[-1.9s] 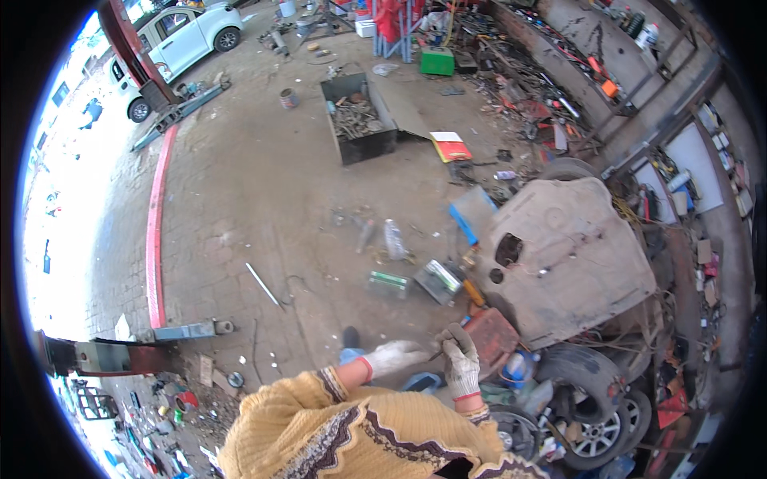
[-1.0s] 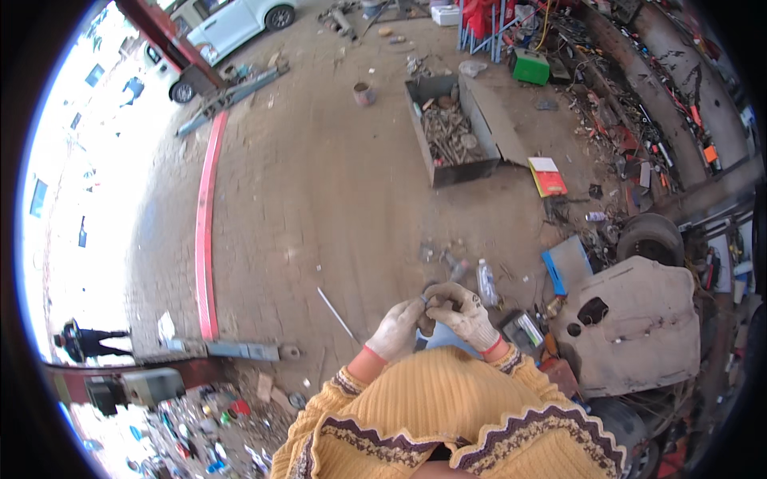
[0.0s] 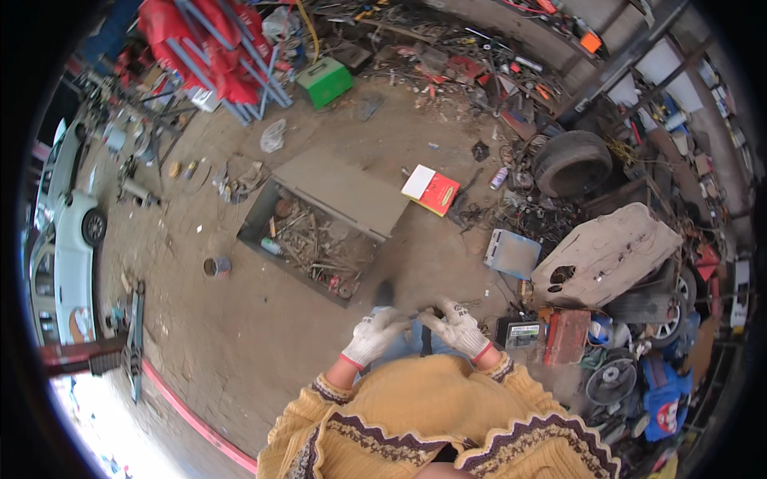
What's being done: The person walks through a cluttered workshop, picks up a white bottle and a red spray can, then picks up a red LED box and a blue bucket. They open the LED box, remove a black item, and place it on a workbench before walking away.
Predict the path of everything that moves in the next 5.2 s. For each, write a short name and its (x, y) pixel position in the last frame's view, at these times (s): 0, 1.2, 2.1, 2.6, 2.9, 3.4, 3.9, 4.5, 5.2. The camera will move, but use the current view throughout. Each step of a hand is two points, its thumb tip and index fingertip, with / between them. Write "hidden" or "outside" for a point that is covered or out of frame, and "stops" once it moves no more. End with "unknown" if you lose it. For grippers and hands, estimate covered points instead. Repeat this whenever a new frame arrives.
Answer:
small dark metal tool: (416, 315) (502, 134) (476, 32) (469, 10) outside (467, 8) outside hidden hidden
left hand: (403, 330)/(404, 323) (492, 132)/(497, 129) (474, 27)/(474, 34) (467, 1)/(468, 6) outside outside outside outside outside
right hand: (428, 320)/(425, 312) (510, 142)/(506, 138) (476, 35)/(476, 34) (467, 17)/(464, 15) (470, 6)/(464, 3) (467, 17)/(464, 15) outside outside outside

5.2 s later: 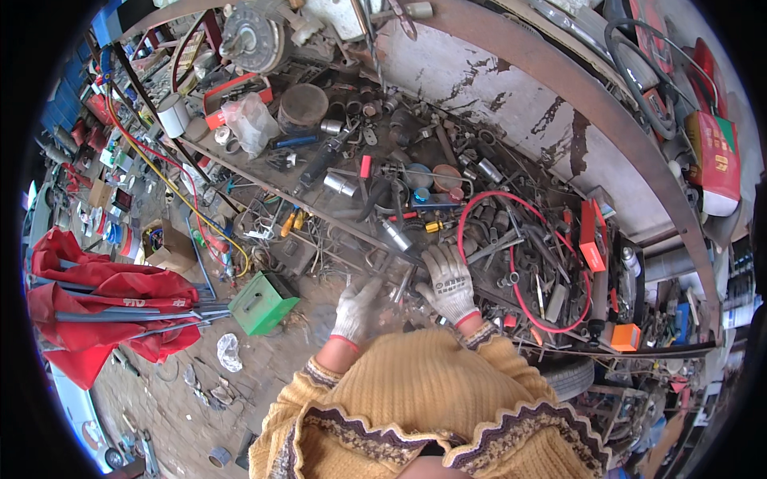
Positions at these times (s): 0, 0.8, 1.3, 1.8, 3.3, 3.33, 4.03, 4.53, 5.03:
left hand: (377, 280)/(384, 281) (375, 285)/(380, 281) (388, 287)/(389, 277) (398, 277)/(397, 256) (377, 245)/(374, 231) (377, 245)/(375, 231) (378, 262)/(378, 254) (376, 266)/(379, 256) (372, 261)/(374, 249)
right hand: (420, 285)/(427, 251) (420, 285)/(427, 252) (423, 282)/(429, 253) (419, 283)/(427, 252) (385, 213)/(397, 210) (385, 213)/(397, 210) (395, 219)/(406, 216) (391, 219)/(405, 217) (389, 219)/(397, 222)

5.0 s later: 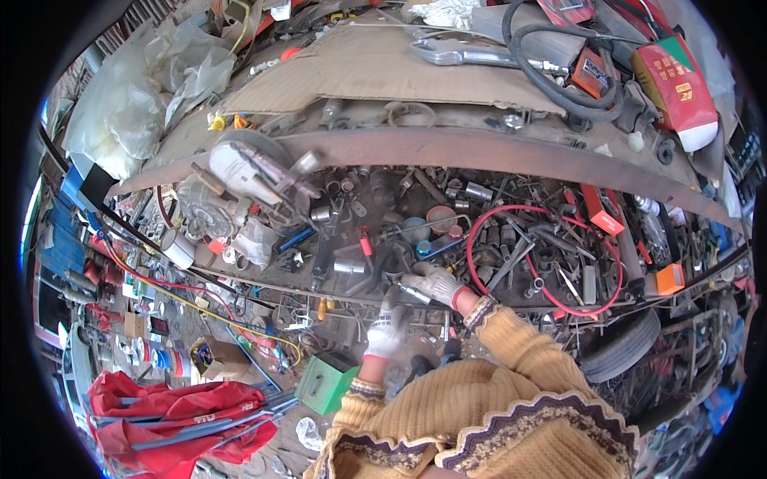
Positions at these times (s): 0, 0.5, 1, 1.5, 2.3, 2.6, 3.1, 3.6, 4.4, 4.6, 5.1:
round dark tin can: (288, 209) (288, 209) (288, 209) (288, 209) (288, 209) (288, 209) (288, 209) (292, 204) (294, 143) (283, 150) (262, 158)
left hand: (406, 319)/(404, 307) (407, 321)/(404, 308) (404, 322)/(404, 311) (402, 316)/(403, 305) (390, 293)/(388, 290) (378, 309)/(377, 299) (292, 269)/(287, 264) (290, 258)/(284, 256) (293, 258)/(286, 255) (296, 258)/(290, 255) (303, 258)/(295, 254)
right hand: (405, 278)/(414, 276) (398, 273)/(402, 265) (375, 245)/(375, 239) (428, 201)/(426, 204) (444, 225)/(443, 235) (418, 229)/(417, 237) (361, 227)/(359, 192) (291, 223)/(307, 171) (283, 137)/(295, 119) (282, 159)/(284, 127) (261, 231)/(260, 217)

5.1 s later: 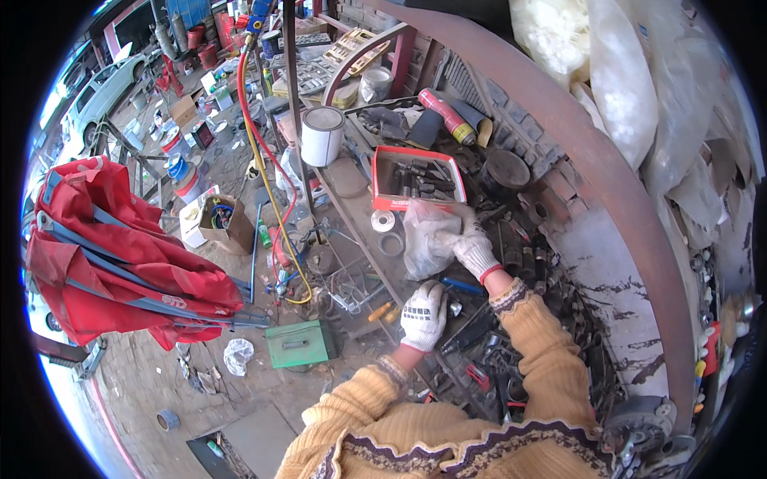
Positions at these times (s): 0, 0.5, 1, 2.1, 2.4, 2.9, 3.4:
left hand: (445, 298)/(442, 288) (443, 293)/(441, 279) (437, 297)/(428, 276) (432, 303)/(430, 288) (431, 300)/(429, 285) (449, 281)/(442, 279) (390, 306)/(387, 287)
right hand: (437, 234)/(444, 215) (434, 243)/(442, 218) (455, 183)/(470, 185) (444, 215)/(466, 209) (446, 217)/(473, 209) (406, 256)/(400, 243) (418, 221)/(410, 208)

